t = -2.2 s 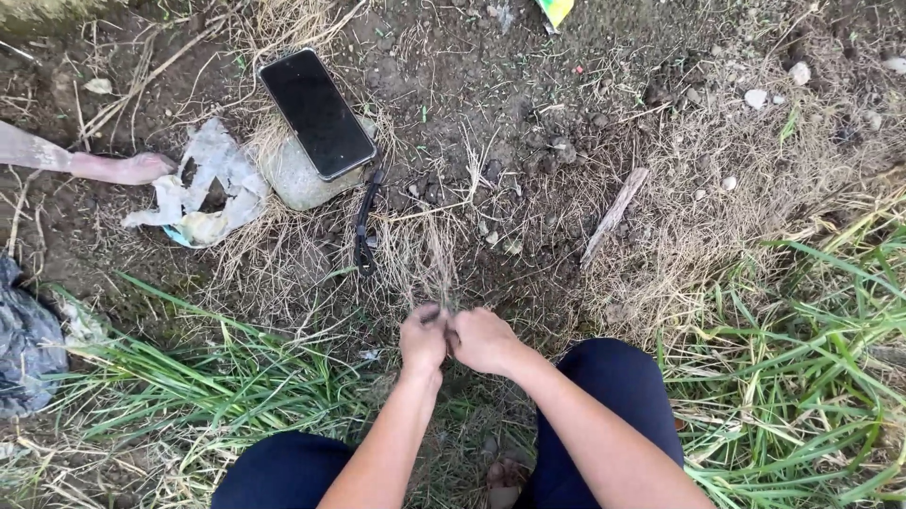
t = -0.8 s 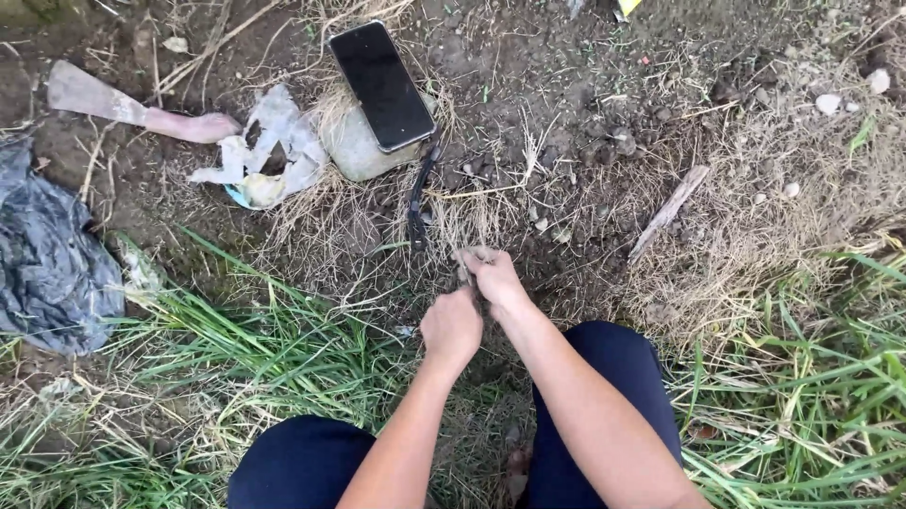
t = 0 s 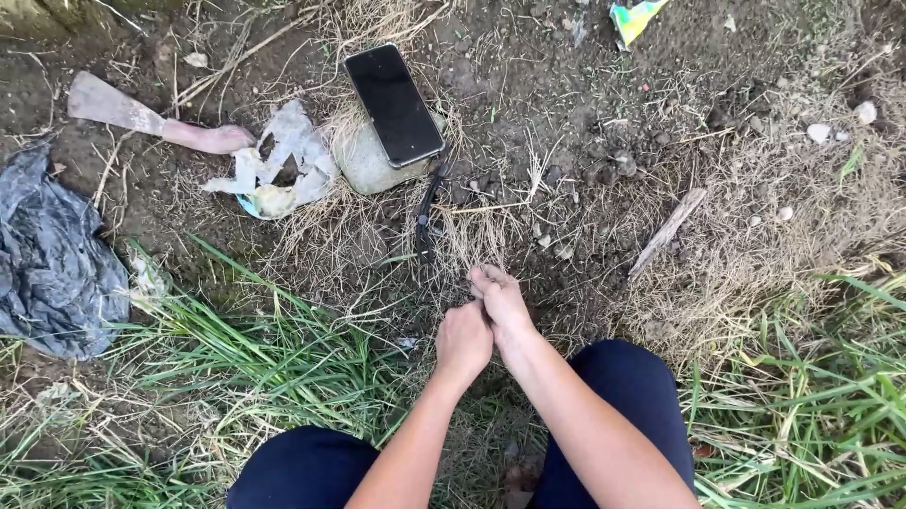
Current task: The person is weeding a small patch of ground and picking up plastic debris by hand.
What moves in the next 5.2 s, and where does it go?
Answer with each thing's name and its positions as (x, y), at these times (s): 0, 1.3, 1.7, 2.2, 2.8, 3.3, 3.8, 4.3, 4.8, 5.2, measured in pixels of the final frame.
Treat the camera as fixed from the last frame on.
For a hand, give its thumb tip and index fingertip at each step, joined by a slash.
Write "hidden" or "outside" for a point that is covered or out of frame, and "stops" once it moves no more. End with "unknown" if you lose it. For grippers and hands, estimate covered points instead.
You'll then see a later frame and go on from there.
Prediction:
clump of dry grass: (474, 252) (461, 245) (458, 246) (487, 253) (480, 293) (461, 368) (464, 394) (448, 463) stops
left hand: (483, 316)/(496, 325) (443, 280)/(454, 292) (453, 292)/(472, 298) (477, 316)/(490, 317) (478, 381)/(485, 390) (474, 471)/(479, 460) (447, 442)/(447, 433) (366, 324)/(351, 296) (303, 335)/(293, 338) (287, 305)/(279, 285)
right hand: (472, 272)/(471, 269) (466, 269)/(459, 264) (454, 267)/(441, 268) (488, 283)/(479, 295) (494, 367)/(487, 371) (488, 375)/(488, 374) (485, 432)/(472, 424) (477, 392)/(475, 398) (398, 298)/(364, 278) (444, 377)/(451, 385)

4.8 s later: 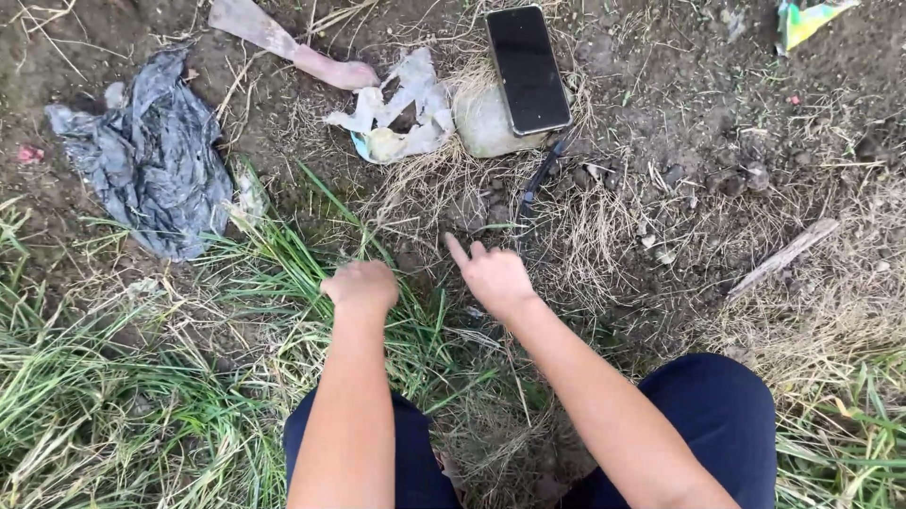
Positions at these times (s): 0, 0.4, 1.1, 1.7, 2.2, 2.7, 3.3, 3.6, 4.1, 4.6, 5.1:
left hand: (377, 282)/(365, 283) (374, 249)/(366, 228) (339, 277)/(339, 275) (360, 259)/(350, 263) (351, 322)/(350, 326) (355, 272)/(355, 278) (372, 268)/(365, 278) (393, 264)/(377, 270) (409, 279)/(400, 287) (447, 290)/(443, 300) (542, 311)/(540, 313)
right hand: (480, 265)/(451, 238) (501, 352)/(505, 362) (432, 197)/(434, 199) (422, 259)/(432, 265) (441, 300)/(448, 278) (468, 302)/(466, 304) (464, 401)/(444, 410) (456, 313)/(474, 304) (493, 349)/(493, 358) (539, 334)/(541, 338) (552, 343)/(550, 345)

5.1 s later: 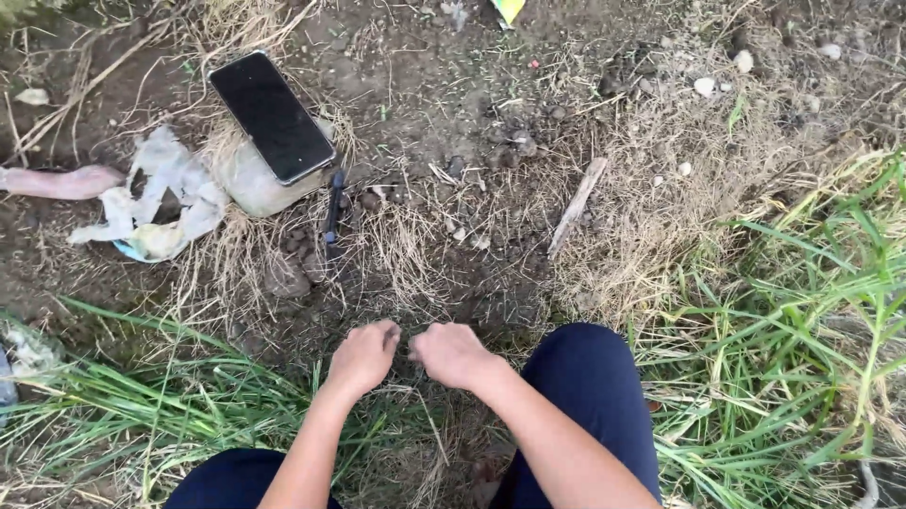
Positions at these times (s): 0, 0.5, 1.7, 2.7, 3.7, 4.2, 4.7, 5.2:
left hand: (395, 341)/(399, 341) (411, 250)/(386, 266) (355, 286)/(349, 296) (386, 239)/(387, 255) (376, 226)/(387, 233) (370, 231)/(385, 244) (355, 237)/(365, 245) (260, 242)/(270, 287)
right hand: (422, 364)/(425, 365) (444, 236)/(463, 205) (386, 110)/(393, 119) (412, 265)/(422, 277) (398, 211)/(416, 225) (420, 220)/(428, 232) (412, 258)/(422, 268) (392, 283)/(410, 290)

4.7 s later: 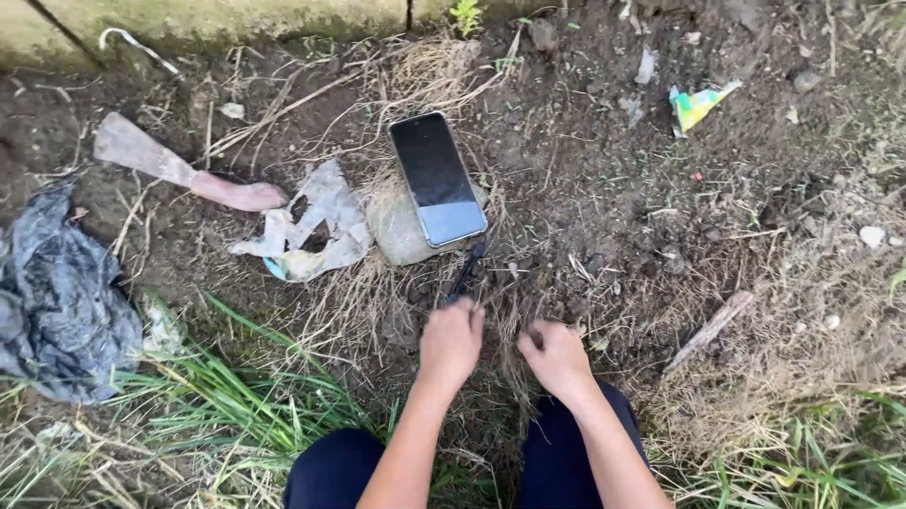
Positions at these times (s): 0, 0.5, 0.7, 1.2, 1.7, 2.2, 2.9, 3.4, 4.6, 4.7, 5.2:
left hand: (481, 314)/(484, 320) (385, 288)/(381, 333) (378, 279)/(384, 306) (353, 258)/(347, 280) (329, 255)/(365, 270) (376, 270)/(394, 288) (366, 282)/(389, 303) (325, 355)/(330, 367) (281, 426)/(278, 417) (251, 385)/(255, 361) (315, 301)/(316, 291)
right hand: (521, 340)/(526, 351) (493, 357)/(512, 372) (496, 350)/(511, 367) (489, 352)/(503, 368) (494, 352)/(495, 365) (486, 354)/(488, 357) (416, 270)/(431, 268) (401, 297)/(416, 278) (395, 444)/(396, 441) (376, 404)/(380, 402) (395, 392)/(396, 397)

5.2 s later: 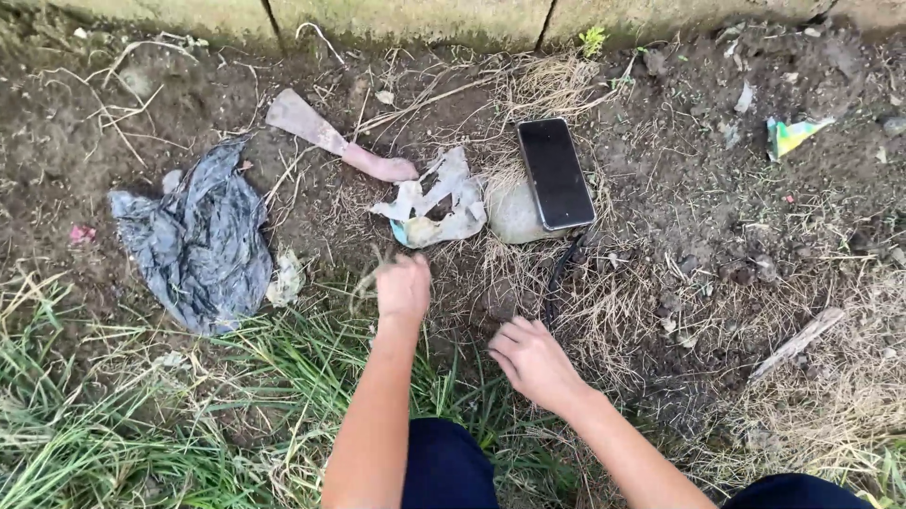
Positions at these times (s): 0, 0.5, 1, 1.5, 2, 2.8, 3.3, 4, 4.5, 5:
left hand: (411, 275)/(410, 268) (492, 353)/(492, 362) (578, 355)/(562, 366) (579, 374)/(565, 384) (679, 297)/(677, 309) (711, 271)/(703, 280) (712, 329)/(715, 339) (694, 328)/(697, 333) (692, 326)/(693, 335) (701, 224)/(700, 218)
right hand: (496, 354)/(495, 360) (606, 386)/(592, 401) (731, 349)/(712, 354) (801, 389)/(791, 411) (794, 326)/(783, 324) (749, 222)/(748, 222) (753, 179)/(763, 184) (754, 187)/(753, 193) (767, 218)/(763, 228) (744, 237)/(747, 237)

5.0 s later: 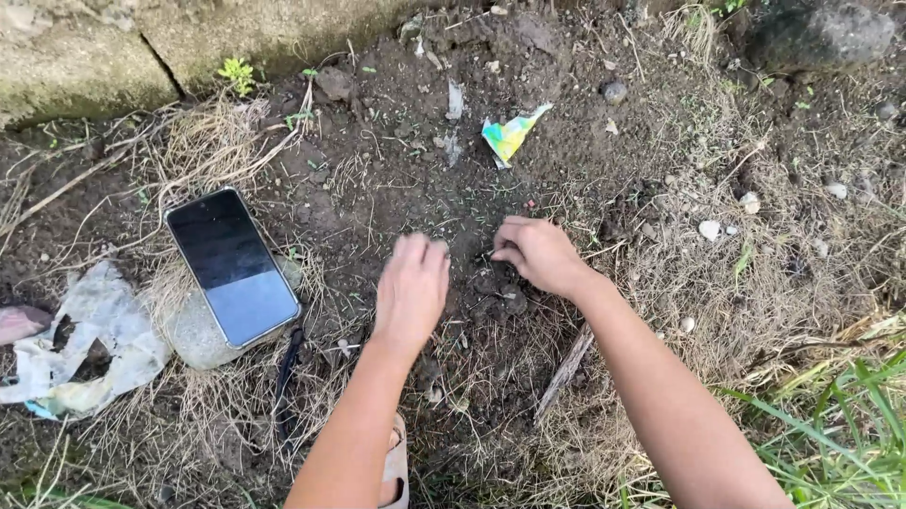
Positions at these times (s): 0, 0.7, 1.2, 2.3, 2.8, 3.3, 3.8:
left hand: (443, 261)/(443, 253) (444, 250)/(438, 237) (440, 240)/(438, 236) (492, 402)/(518, 383) (542, 385)/(551, 378) (540, 407)/(549, 397) (539, 427)/(554, 419)
right hand: (498, 257)/(502, 256) (478, 202)/(480, 198) (487, 207)/(483, 206) (594, 366)/(637, 360) (606, 377)/(608, 397) (585, 461)/(580, 463) (658, 412)/(679, 405)

